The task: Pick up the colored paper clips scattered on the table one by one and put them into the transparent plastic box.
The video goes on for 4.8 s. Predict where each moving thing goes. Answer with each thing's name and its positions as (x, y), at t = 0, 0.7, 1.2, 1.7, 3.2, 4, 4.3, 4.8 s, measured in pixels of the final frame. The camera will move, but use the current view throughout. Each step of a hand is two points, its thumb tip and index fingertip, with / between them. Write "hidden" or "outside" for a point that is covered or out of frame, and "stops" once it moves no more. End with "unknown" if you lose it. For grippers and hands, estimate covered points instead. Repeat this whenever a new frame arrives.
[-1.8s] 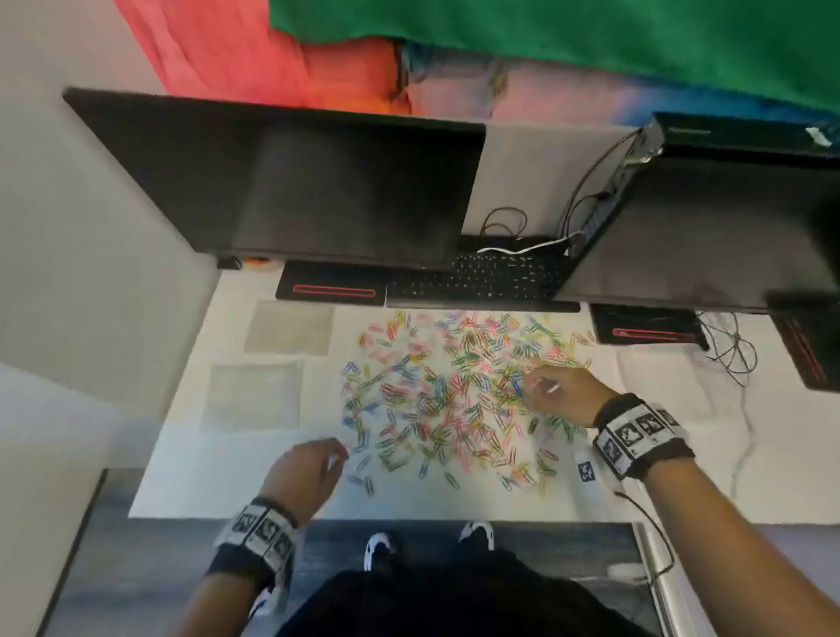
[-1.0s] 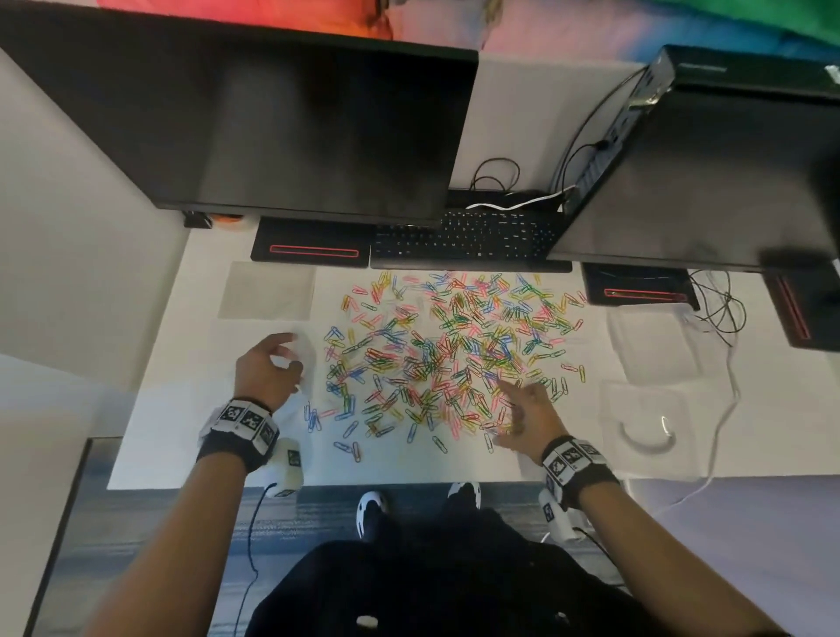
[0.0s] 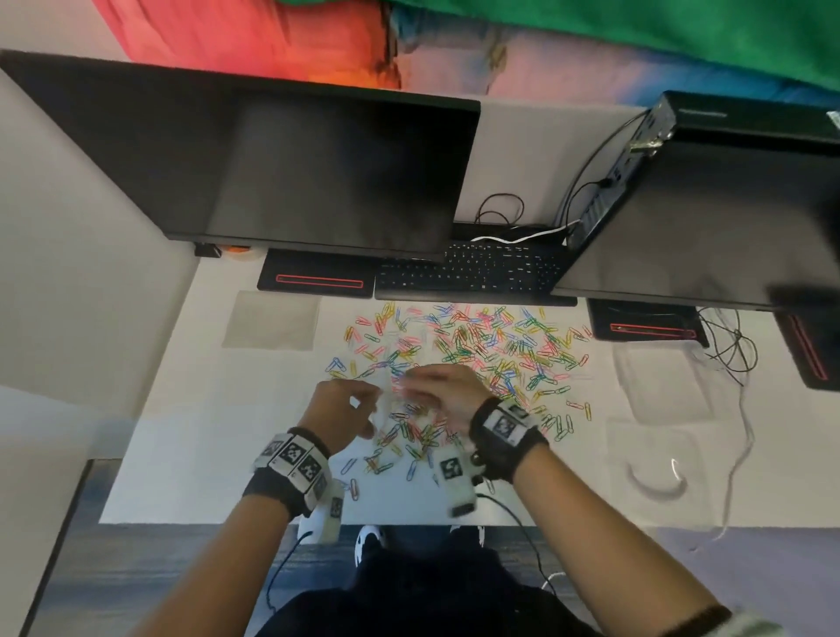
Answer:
small clear plastic bag: (385, 405) (385, 390) (387, 376) (396, 388) (408, 397) (397, 389) (395, 388) (402, 391)
left hand: (376, 393)/(382, 400) (370, 374)/(384, 372) (375, 382)/(393, 371) (383, 388)/(399, 377) (398, 370)/(413, 363) (390, 374)/(403, 366) (385, 373)/(396, 364) (393, 375)/(405, 368)
right hand: (407, 382)/(405, 376) (413, 376)/(409, 380) (483, 493)/(491, 443) (464, 424)/(456, 423) (428, 391)/(411, 382) (431, 474)/(425, 425) (447, 442)/(437, 442) (466, 364)/(463, 356)

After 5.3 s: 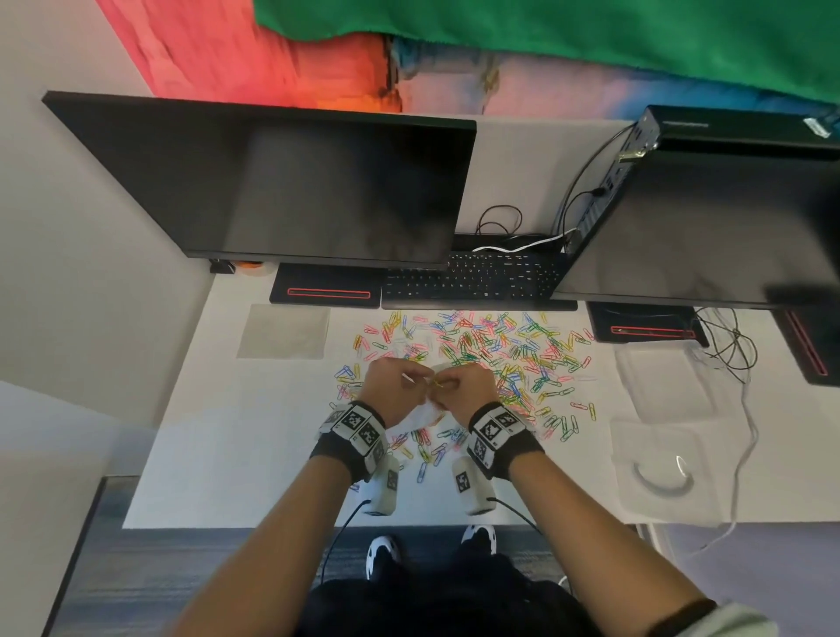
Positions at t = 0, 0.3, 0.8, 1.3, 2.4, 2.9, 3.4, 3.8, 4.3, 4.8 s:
small clear plastic bag: (421, 408) (420, 411) (416, 388) (405, 392) (417, 415) (424, 416) (437, 383) (478, 402) (480, 408) (487, 412)
left hand: (417, 382)/(432, 378) (417, 385)/(431, 380) (400, 374)/(410, 365) (387, 383)/(397, 372) (412, 392)/(422, 386) (412, 395)/(429, 388) (426, 364)/(434, 360) (471, 378)/(484, 376) (470, 385)/(481, 383) (489, 386)/(494, 388)
right hand: (435, 392)/(431, 388) (441, 391)/(424, 394) (509, 498)/(522, 454) (453, 449)/(460, 406) (433, 387)/(427, 384) (436, 397)/(425, 394) (556, 468)/(580, 404) (521, 444)/(516, 402) (536, 417)/(533, 415) (504, 387)/(499, 385)

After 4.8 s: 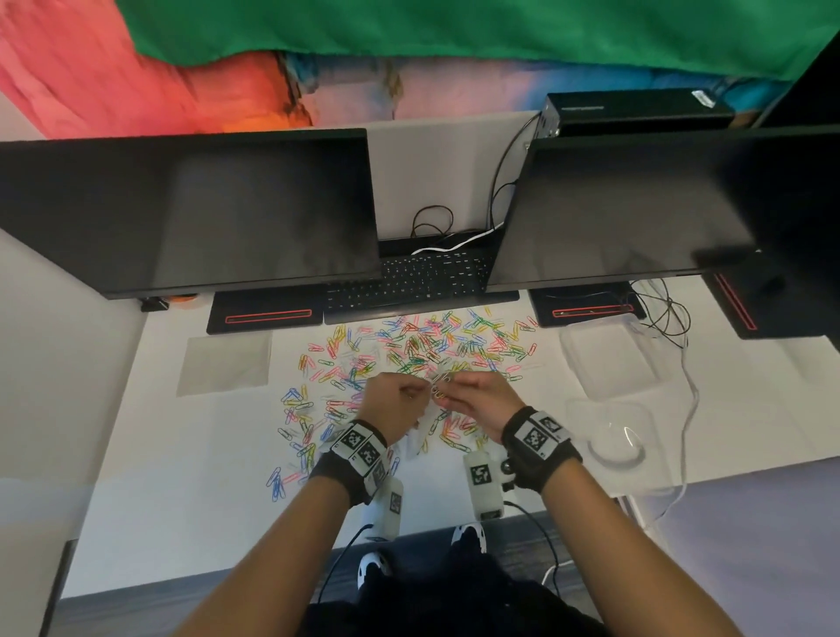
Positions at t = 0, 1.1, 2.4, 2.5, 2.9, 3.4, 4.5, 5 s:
small clear plastic bag: (427, 415) (438, 416) (408, 402) (410, 402) (415, 414) (421, 421) (399, 409) (395, 410)
left hand: (426, 388)/(432, 390) (432, 390)/(446, 389) (395, 381)/(405, 378) (397, 381)/(406, 377) (413, 384)/(424, 385) (413, 385)/(425, 383) (372, 390)/(382, 387) (368, 389)/(378, 386)
right hand: (439, 388)/(436, 386) (459, 393)/(445, 388) (473, 402)/(479, 411) (477, 397)/(477, 401) (434, 378)/(428, 371) (437, 388)/(427, 405) (444, 446)/(463, 381) (450, 398)/(443, 396)

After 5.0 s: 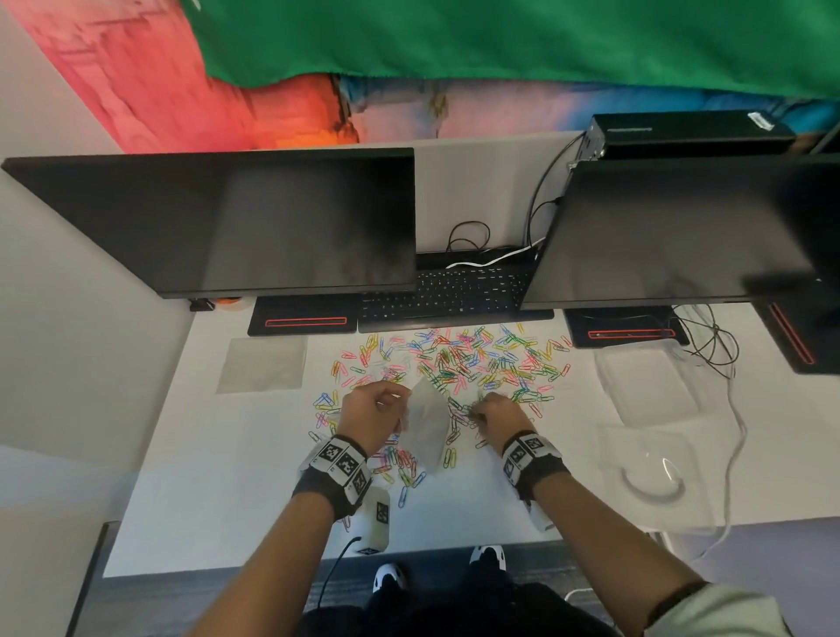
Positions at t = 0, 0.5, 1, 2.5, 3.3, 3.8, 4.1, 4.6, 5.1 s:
small clear plastic bag: (425, 423) (442, 420) (452, 433) (433, 413) (440, 417) (450, 430) (451, 434) (451, 421) (431, 412)
left hand: (399, 400)/(410, 398) (427, 397)/(435, 396) (448, 396)/(459, 396) (413, 391)/(426, 388) (425, 395)/(436, 393) (452, 397)/(463, 396) (454, 399)/(464, 397) (444, 396)/(455, 393) (407, 390)/(418, 387)
right hand: (479, 414)/(472, 411) (501, 382)/(499, 371) (462, 412)/(464, 403) (488, 453)/(509, 401) (510, 400)/(507, 393) (468, 403)/(460, 395) (467, 409)/(462, 411) (475, 392)/(468, 392) (507, 400)/(516, 373)

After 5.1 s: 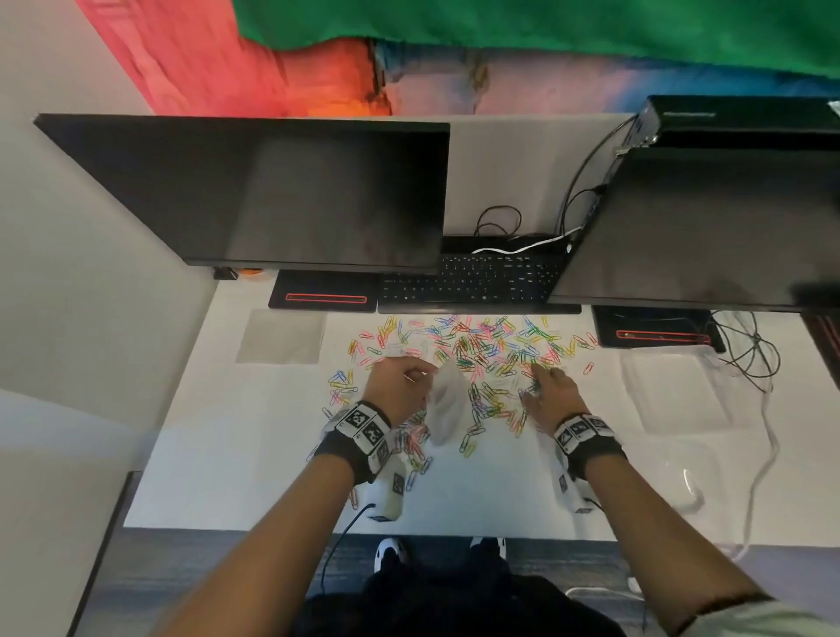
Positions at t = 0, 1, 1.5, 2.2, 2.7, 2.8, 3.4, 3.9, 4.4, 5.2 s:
small clear plastic bag: (446, 401) (456, 408) (456, 418) (451, 403) (438, 394) (441, 394) (450, 398) (459, 410) (477, 378) (472, 371)
left hand: (423, 377)/(434, 374) (451, 380)/(461, 380) (455, 379)/(468, 381) (434, 372)/(451, 373) (428, 363)/(440, 362) (429, 365)/(441, 365) (449, 371)/(456, 371) (471, 371)/(475, 370) (463, 346)/(471, 345) (462, 349)/(469, 346)
right hand: (524, 394)/(536, 367) (486, 379)/(478, 374) (471, 394)/(467, 387) (528, 399)/(529, 373) (507, 409)/(498, 372) (509, 404)/(485, 381) (523, 379)/(522, 374) (476, 379)/(474, 376) (541, 334)/(532, 326) (539, 372)/(534, 356)

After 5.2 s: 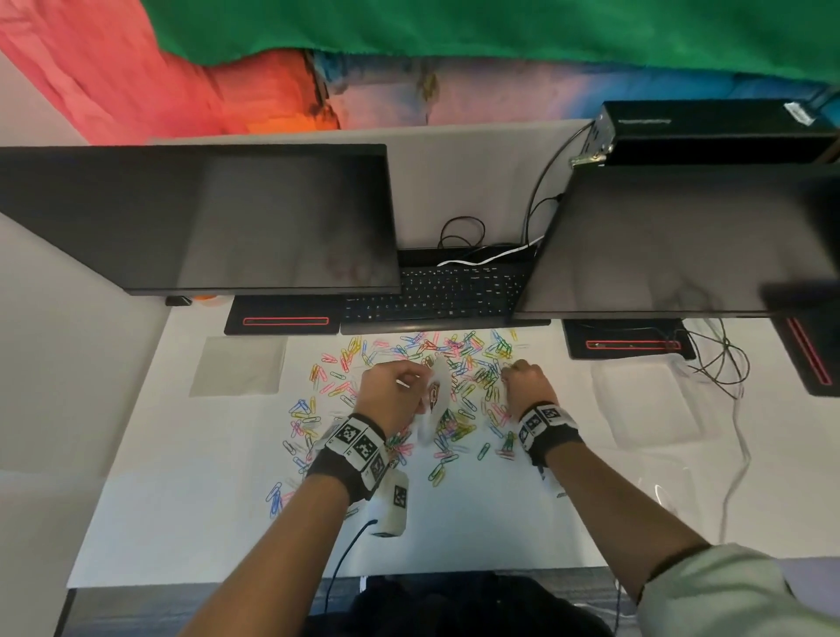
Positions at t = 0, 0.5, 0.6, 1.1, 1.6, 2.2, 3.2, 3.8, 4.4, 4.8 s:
small clear plastic bag: (433, 401) (440, 404) (440, 406) (436, 427) (418, 393) (424, 403) (458, 414) (452, 423) (450, 404) (448, 408)
left hand: (421, 378)/(430, 374) (432, 383)/(441, 382) (436, 383)/(443, 380) (436, 389)/(449, 387) (397, 368)/(410, 363) (410, 377)/(419, 372) (449, 388)/(463, 383) (449, 385)/(461, 382) (429, 384)/(438, 379) (424, 388)/(434, 384)
right hand: (509, 389)/(504, 373) (504, 366)/(500, 357) (485, 367)/(477, 359) (452, 396)/(446, 406) (515, 357)/(528, 338) (482, 386)/(474, 359) (464, 391)/(455, 389) (466, 395)/(456, 397) (474, 417)/(482, 380) (499, 400)/(490, 400)

